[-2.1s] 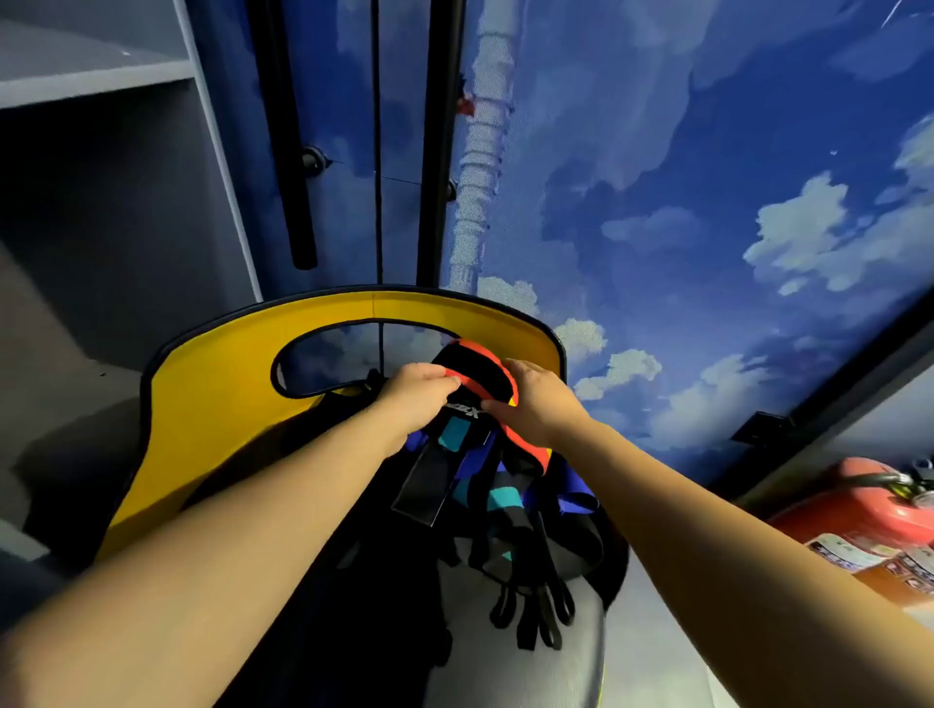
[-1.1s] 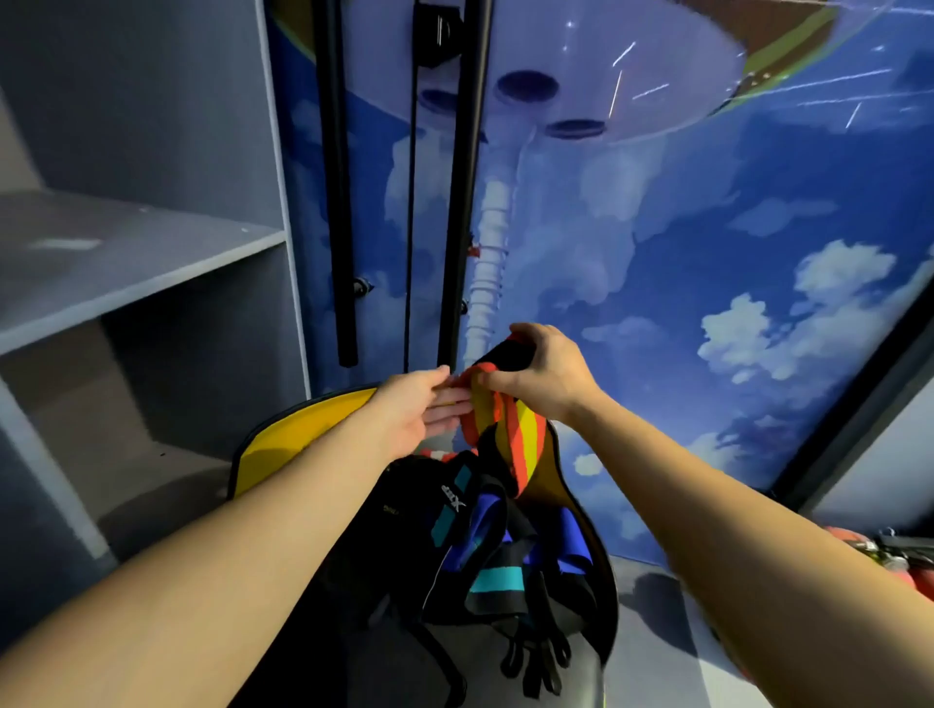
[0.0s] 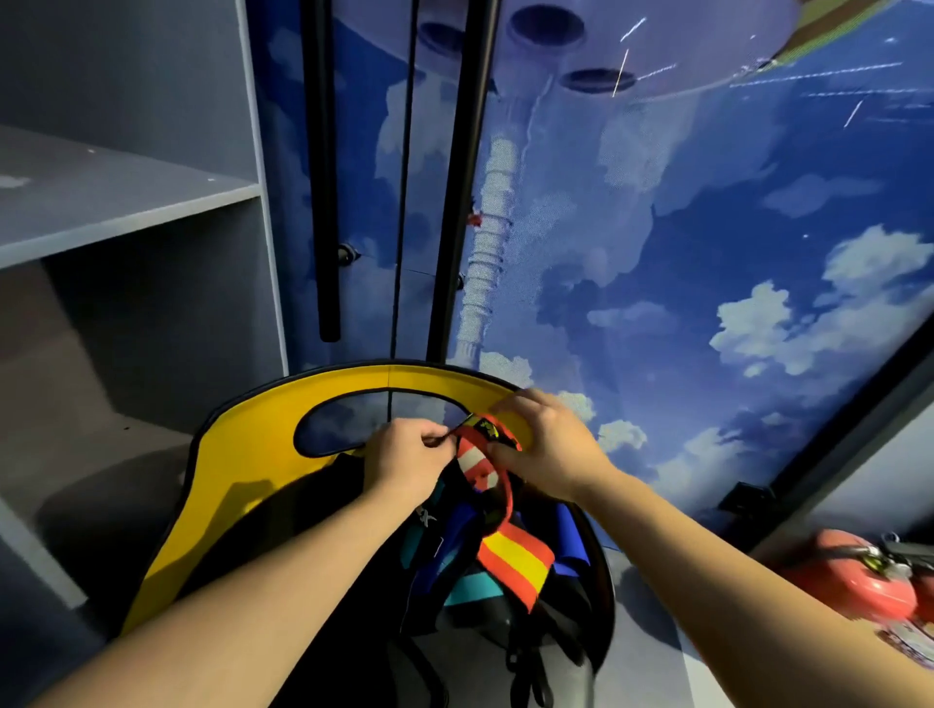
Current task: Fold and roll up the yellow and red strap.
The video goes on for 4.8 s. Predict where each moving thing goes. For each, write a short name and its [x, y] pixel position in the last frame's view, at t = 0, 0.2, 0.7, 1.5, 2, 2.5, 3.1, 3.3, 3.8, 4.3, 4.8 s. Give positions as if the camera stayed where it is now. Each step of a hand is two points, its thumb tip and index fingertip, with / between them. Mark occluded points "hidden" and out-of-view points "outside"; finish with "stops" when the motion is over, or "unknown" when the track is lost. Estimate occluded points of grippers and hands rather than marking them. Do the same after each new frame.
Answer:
red and yellow strap: [508, 533] [512, 550] [512, 553] [555, 455] [500, 428] [353, 638] outside [337, 700] [306, 628] [329, 615] [317, 617]
black, teal and blue wrist wraps: [450, 547] [450, 547] [450, 547] [450, 547] [450, 547] [450, 547] [450, 547] [450, 547] [450, 547] [450, 547] [425, 554]
left hand: [454, 433]/[447, 428] [460, 436]/[455, 431] [484, 510]/[457, 462] [482, 416]/[484, 420] [483, 257]/[490, 260] outside/[367, 64] [313, 563]/[319, 531] [329, 569]/[331, 552] [301, 524]/[298, 502] [323, 529]/[327, 520] [303, 525]/[304, 514]
right hand: [489, 449]/[493, 414] [467, 452]/[461, 430] [476, 439]/[472, 435] [549, 333]/[560, 338] [568, 311]/[569, 296] outside/[561, 59] [375, 575]/[386, 569] [380, 567]/[390, 560] [490, 470]/[485, 481] [456, 510]/[464, 483] [453, 581]/[439, 527]

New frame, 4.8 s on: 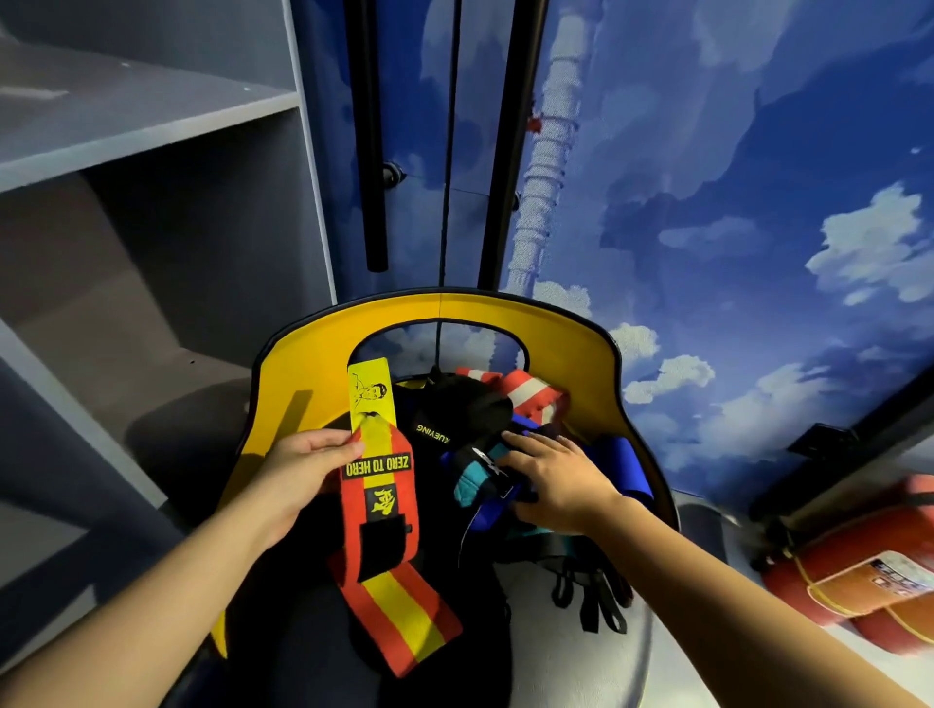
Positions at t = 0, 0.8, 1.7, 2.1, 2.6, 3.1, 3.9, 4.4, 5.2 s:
red and yellow strap: [382, 533] [401, 513] [403, 517] [408, 517] [416, 516] [413, 508] [404, 500] [405, 490] [411, 493]
red and white striped strap: [525, 393] [485, 377] [567, 340] [586, 426] [572, 443] [563, 458] [568, 454] [573, 446] [573, 462]
left hand: [364, 448]/[364, 438] [394, 422]/[393, 414] [401, 426]/[402, 417] [405, 431]/[404, 423] [416, 427]/[416, 421] [417, 420]/[418, 412] [403, 412]/[405, 401] [406, 401]/[409, 391] [420, 401]/[422, 392]
right hand: [512, 507]/[496, 456] [537, 409]/[498, 368] [587, 316]/[586, 307] [590, 436]/[614, 434] [549, 393]/[551, 397] [500, 401]/[521, 398] [520, 428]/[511, 421] [547, 390]/[547, 391] [531, 383]/[535, 384]

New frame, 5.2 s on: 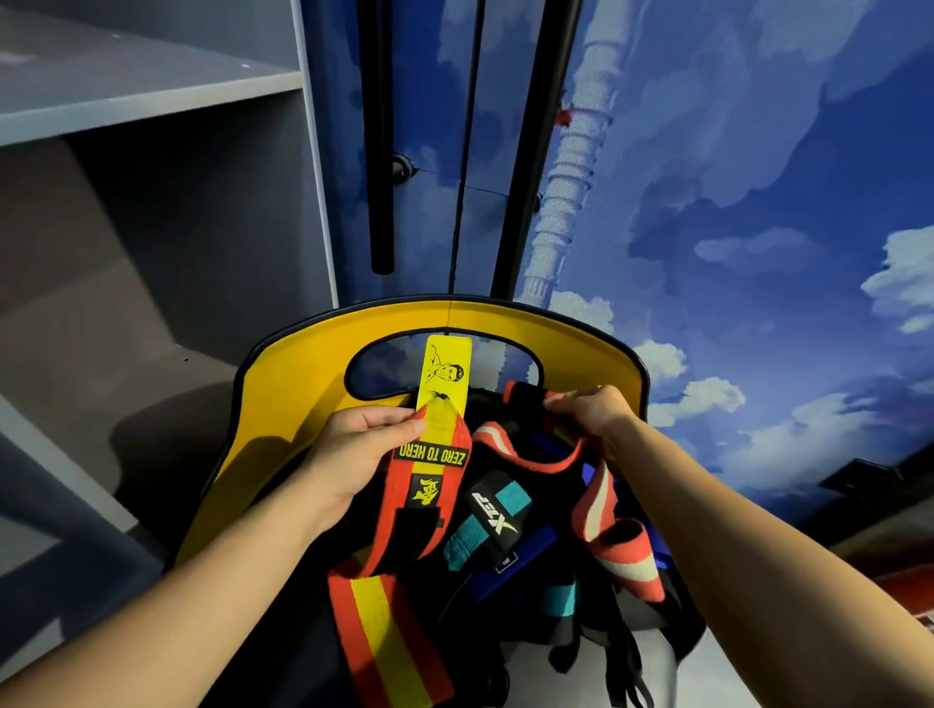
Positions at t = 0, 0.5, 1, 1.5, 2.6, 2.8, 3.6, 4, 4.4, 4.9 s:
red and yellow strap: [406, 533] [400, 528] [401, 509] [376, 510] [334, 590] [353, 386] [274, 529] [289, 535] [290, 510] [338, 646]
red and yellow strap: [525, 400] [539, 393] [557, 328] [510, 314] [558, 508] [547, 480] [590, 533] [528, 526] outside hidden
left hand: [421, 425]/[424, 415] [413, 421]/[414, 408] [406, 391]/[407, 378] [336, 295]/[333, 273] [503, 380]/[480, 253] [372, 284]/[369, 220] [358, 165]/[365, 150] [424, 230]/[392, 148] [303, 102]/[360, 70] unknown
right hand: [546, 406]/[550, 406] [556, 356]/[557, 346] [616, 258]/[613, 237] [601, 228]/[588, 130] [649, 227]/[683, 295] [723, 178]/[699, 187] [623, 248]/[597, 165] [665, 122]/[617, 116] unknown

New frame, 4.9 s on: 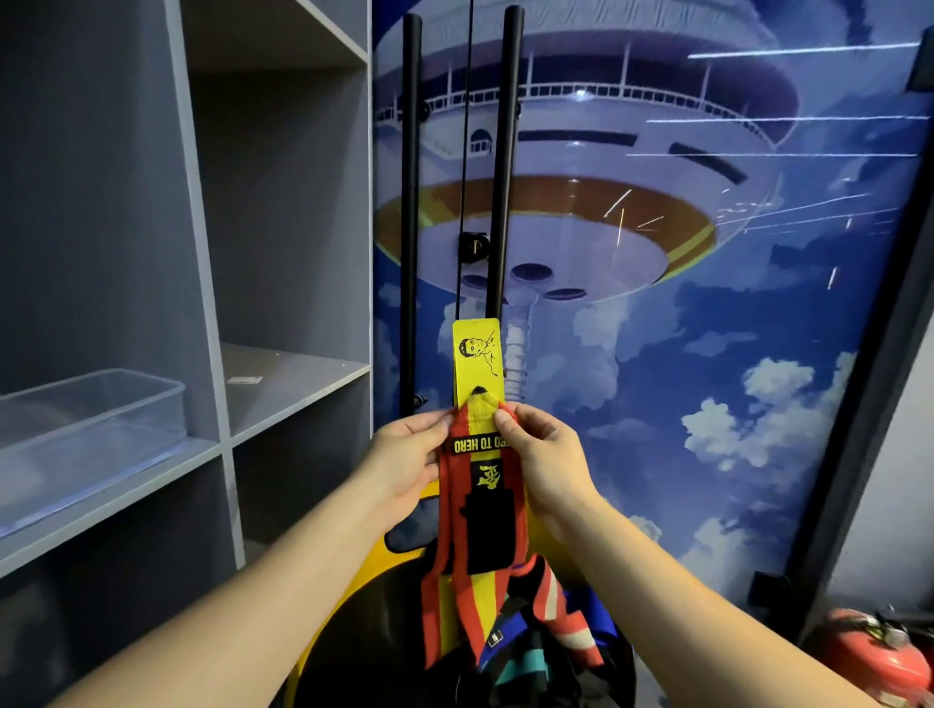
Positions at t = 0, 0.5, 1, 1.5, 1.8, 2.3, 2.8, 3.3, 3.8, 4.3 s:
red and yellow strap: [444, 511] [458, 515] [463, 515] [452, 512] [447, 512] [485, 521] [458, 527] [447, 624] outside [390, 683]
red and yellow strap: [489, 511] [480, 515] [476, 515] [471, 505] [461, 520] [485, 521] [458, 527] [447, 624] outside [390, 683]
left hand: [452, 425]/[466, 412] [466, 409]/[476, 398] [457, 418]/[460, 410] [468, 395]/[461, 381] [457, 410]/[475, 392] [453, 401]/[459, 392] [447, 409]/[447, 404] [422, 476]/[427, 479] [400, 602]/[395, 597] [373, 573]/[368, 573]
right hand: [493, 416]/[488, 409] [488, 402]/[492, 391] [496, 409]/[498, 405] [478, 402]/[474, 399] [483, 400]/[474, 397] [500, 391]/[491, 386] [496, 413]/[491, 408] [477, 472]/[473, 474] [434, 601]/[439, 597] [402, 571]/[408, 573]

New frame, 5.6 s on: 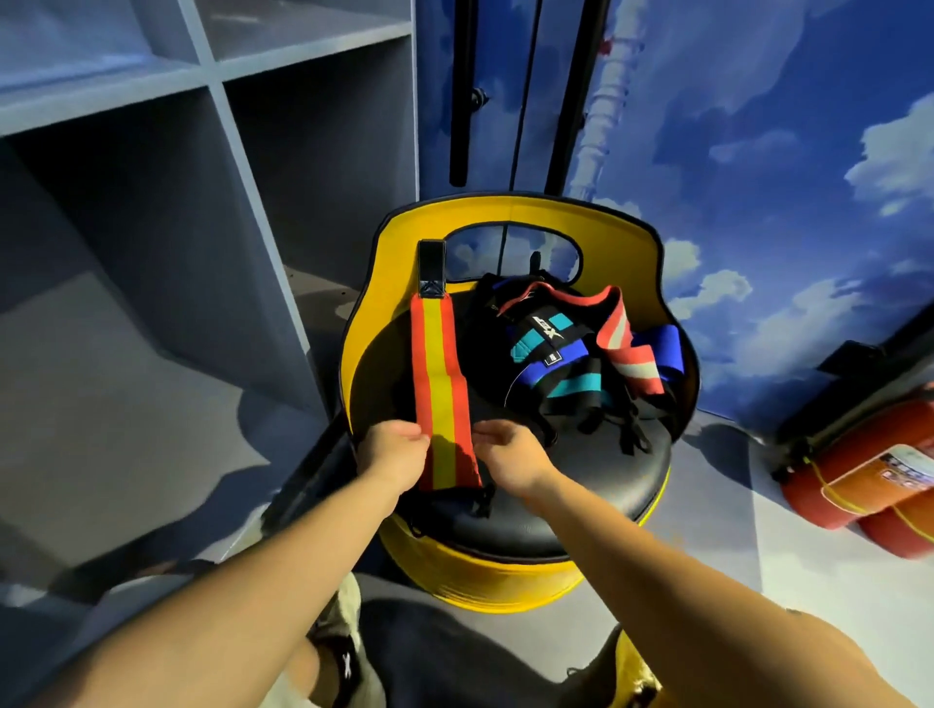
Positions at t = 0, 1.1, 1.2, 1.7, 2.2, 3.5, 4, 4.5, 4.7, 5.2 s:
left hand: [427, 435]/[428, 429] [441, 498]/[442, 487] [438, 491]/[443, 474] [443, 478]/[448, 448] [444, 482]/[444, 472] [441, 473]/[442, 456] [438, 446]/[433, 447] [433, 462]/[434, 435] stops
right hand: [474, 451]/[473, 434] [468, 498]/[470, 495] [466, 491]/[465, 485] [469, 471]/[456, 452] [468, 479]/[459, 466] [476, 470]/[466, 458] [472, 445]/[476, 447] [476, 463]/[474, 444] stops

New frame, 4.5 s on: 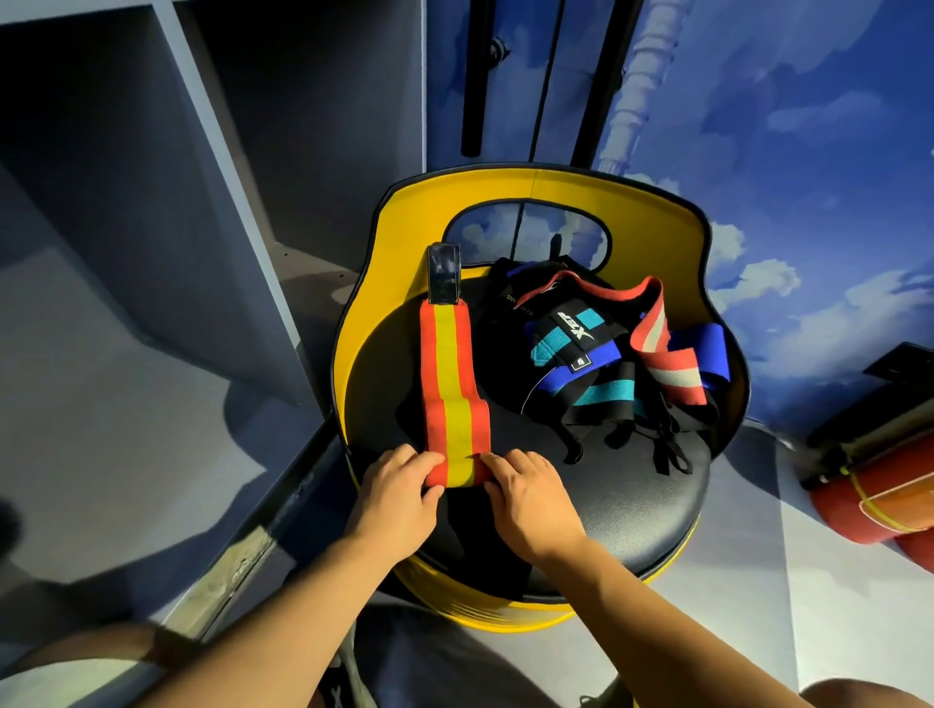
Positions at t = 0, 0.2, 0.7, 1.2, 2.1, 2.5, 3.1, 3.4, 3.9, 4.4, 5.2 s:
left hand: [439, 481]/[440, 449] [438, 481]/[439, 447] [440, 481]/[437, 450] [442, 457]/[435, 450] [449, 477]/[442, 452] [453, 470]/[451, 456] [447, 477]/[446, 449] [443, 442]/[443, 428] [457, 444]/[444, 424] [453, 448]/[442, 421] [447, 448]/[441, 425]
right hand: [489, 483]/[487, 459] [484, 486]/[485, 457] [481, 485]/[483, 454] [482, 470]/[490, 457] [489, 461]/[497, 449] [486, 456]/[485, 459] [488, 487]/[484, 449] [483, 454]/[486, 431] [491, 454]/[494, 434] [488, 471]/[491, 433] [484, 447]/[491, 431]

